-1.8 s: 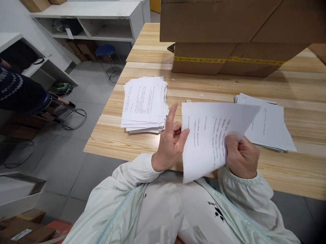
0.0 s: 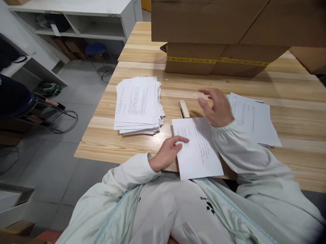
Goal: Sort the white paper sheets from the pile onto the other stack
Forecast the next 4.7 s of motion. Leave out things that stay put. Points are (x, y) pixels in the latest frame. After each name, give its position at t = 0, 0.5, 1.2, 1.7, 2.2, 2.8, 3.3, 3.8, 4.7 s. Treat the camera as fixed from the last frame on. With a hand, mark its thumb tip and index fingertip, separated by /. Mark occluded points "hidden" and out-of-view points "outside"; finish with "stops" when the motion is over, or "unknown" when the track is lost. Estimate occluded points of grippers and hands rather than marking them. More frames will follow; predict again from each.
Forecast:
white printed paper set: (197, 147) (217, 137) (251, 119) stops
white sheet with dense text: (137, 101) (137, 101) (137, 101) (137, 101) (136, 99) (135, 99) (135, 98) (135, 98) (129, 96)
left hand: (182, 146)/(189, 143) (179, 136)/(182, 127) (144, 122)/(145, 119) (144, 123)/(144, 114) (139, 114)/(137, 117) (143, 108)/(141, 113) (147, 109)/(143, 111) (144, 112)/(143, 109) (127, 109)/(127, 106)

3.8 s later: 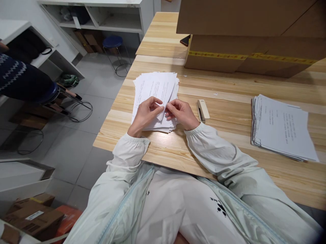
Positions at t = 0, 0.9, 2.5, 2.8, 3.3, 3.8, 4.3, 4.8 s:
white sheet with dense text: (155, 94) (149, 91) hidden (194, 115) (222, 128) (215, 133) (220, 143) (226, 149)
white sheet with paragraphs: hidden (164, 100) (185, 116) (176, 151) (221, 129) (214, 134) (219, 143) (225, 148)
left hand: (163, 109)/(162, 105) (146, 105)/(147, 101) (172, 110)/(180, 105) (172, 107)/(181, 106) (203, 131)/(203, 126) (208, 130)/(201, 126) (202, 136)/(199, 122) (208, 146)/(216, 143)

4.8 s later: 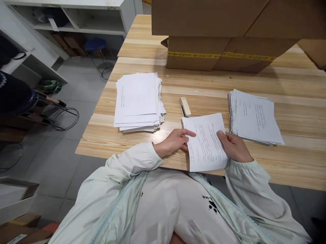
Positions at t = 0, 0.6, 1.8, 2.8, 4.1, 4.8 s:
white sheet with dense text: (205, 142) (204, 139) (203, 142) (245, 115) (229, 124) (251, 135)
white sheet with paragraphs: (205, 142) (204, 139) (203, 142) (245, 115) (230, 124) (251, 135)
left hand: (190, 141)/(197, 137) (188, 138)/(194, 134) (186, 139)/(194, 137) (147, 112)/(149, 103) (136, 106)/(137, 109) (137, 106)/(137, 108)

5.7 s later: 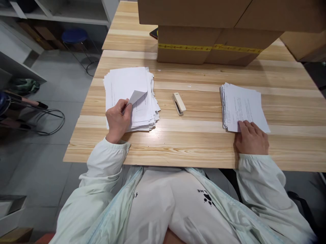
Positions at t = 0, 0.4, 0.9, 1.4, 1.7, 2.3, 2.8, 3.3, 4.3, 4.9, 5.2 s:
mostly blank white sheet: (128, 91) (136, 92) (135, 89) (136, 90) (144, 95) (151, 87) (178, 114) (218, 99) (181, 118) (188, 121) (193, 121)
white printed sheet: hidden hidden hidden hidden (131, 88) (129, 121) (172, 143) (167, 116) (181, 119) (187, 119) (192, 118)
left hand: (129, 106)/(129, 107) (136, 114)/(139, 110) (154, 110)/(146, 107) (152, 108)/(144, 106) (144, 109)/(140, 113) (119, 99)/(129, 109) (154, 109)/(165, 110) (151, 108)/(160, 106) (167, 121)/(166, 122) (173, 126)/(168, 117) (173, 120)/(168, 110)
right hand: (239, 132)/(238, 121) (179, 111)/(171, 109) (157, 105)/(143, 99) (155, 109)/(146, 99) (153, 111)/(158, 87) (166, 108)/(165, 108) (184, 130)/(184, 126) (211, 112)/(205, 121) (179, 130)/(181, 125) (183, 131)/(188, 122) (203, 123)/(197, 125)

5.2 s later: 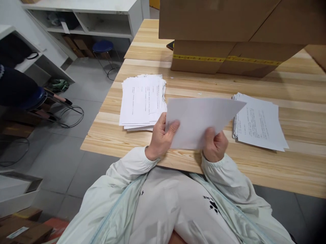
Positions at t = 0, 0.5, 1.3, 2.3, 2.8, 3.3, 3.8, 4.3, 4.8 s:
mostly blank white sheet: (199, 122) (205, 145) (208, 140) (200, 129) (276, 113) (268, 117) (256, 122) stops
white printed sheet: (199, 122) (205, 145) (208, 140) (200, 128) (276, 113) hidden hidden hidden hidden
left hand: (180, 121)/(177, 112) (197, 147)/(200, 143) (193, 139)/(199, 133) (184, 141)/(192, 135) (185, 129)/(188, 121) (180, 127)/(182, 120) (154, 122)/(154, 112) (152, 122)/(151, 106) (150, 116)/(152, 107)
right hand: (210, 128)/(205, 130) (216, 138)/(213, 145) (203, 91)/(198, 95) (229, 144)/(221, 142) (291, 136)/(290, 139) unknown

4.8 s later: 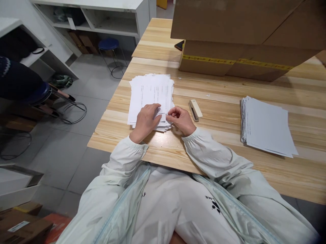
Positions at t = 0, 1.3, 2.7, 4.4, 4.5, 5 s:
white sheet with sparse text: (150, 97) (147, 95) (148, 94) (238, 124) (223, 127) (211, 130)
white sheet with blank side: hidden (161, 103) (163, 102) (182, 120) (181, 119) (147, 118)
left hand: (159, 116)/(161, 107) (145, 108)/(152, 103) (157, 119)/(157, 107) (171, 109)/(174, 112) (170, 110)/(173, 111) (168, 107)/(164, 119)
right hand: (165, 117)/(169, 115) (169, 121)/(163, 113) (162, 112)/(162, 113) (232, 119)/(228, 118) (229, 120)/(226, 118) (217, 121)/(217, 125)

